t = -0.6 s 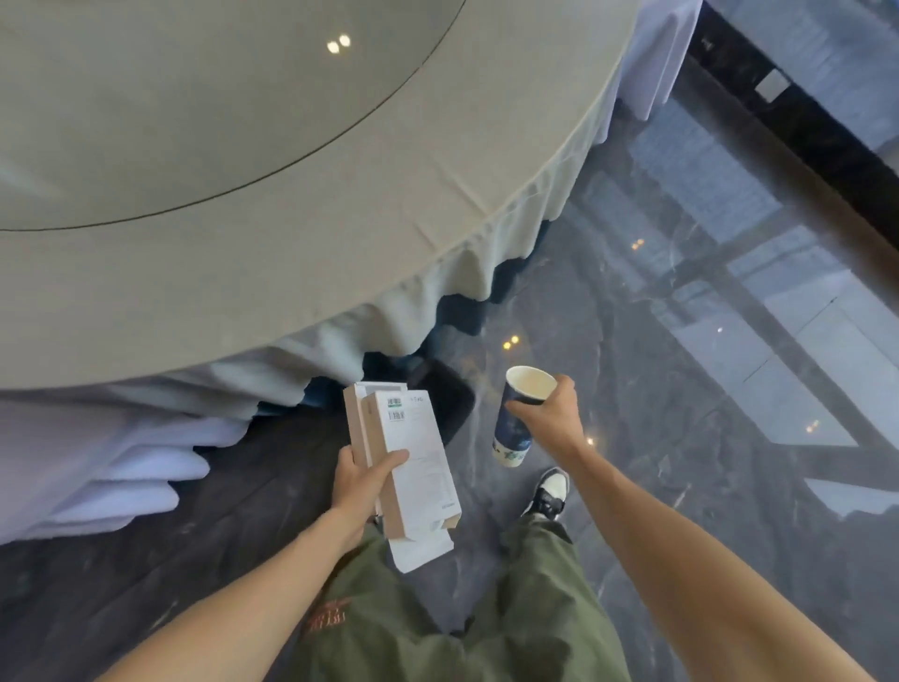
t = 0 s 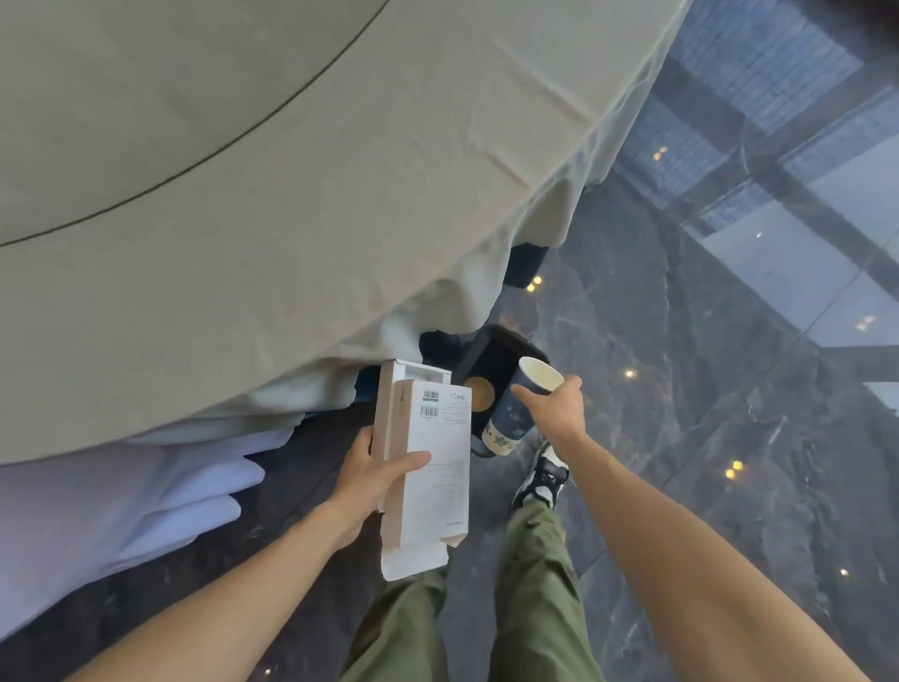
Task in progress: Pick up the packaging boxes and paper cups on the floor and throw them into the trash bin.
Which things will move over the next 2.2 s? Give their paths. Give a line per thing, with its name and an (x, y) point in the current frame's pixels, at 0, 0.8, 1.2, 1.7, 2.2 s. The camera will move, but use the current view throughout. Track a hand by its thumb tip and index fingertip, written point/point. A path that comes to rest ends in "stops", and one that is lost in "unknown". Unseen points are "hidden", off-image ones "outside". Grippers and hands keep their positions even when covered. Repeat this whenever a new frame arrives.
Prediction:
white packaging box with barcode and open flap: (428, 467) (463, 444) (499, 429) (493, 386) (493, 386)
white inner packaging tray: (395, 408) (411, 419) (430, 440) (435, 435) (458, 436)
left hand: (425, 453)/(391, 427) (445, 415)/(420, 425) (427, 433)/(411, 441) (425, 446)/(413, 437) (452, 438)/(443, 430)
right hand: (512, 386)/(555, 381) (477, 452)/(468, 457) (516, 432)/(514, 441) (507, 395)/(522, 395) (474, 452)/(477, 453)

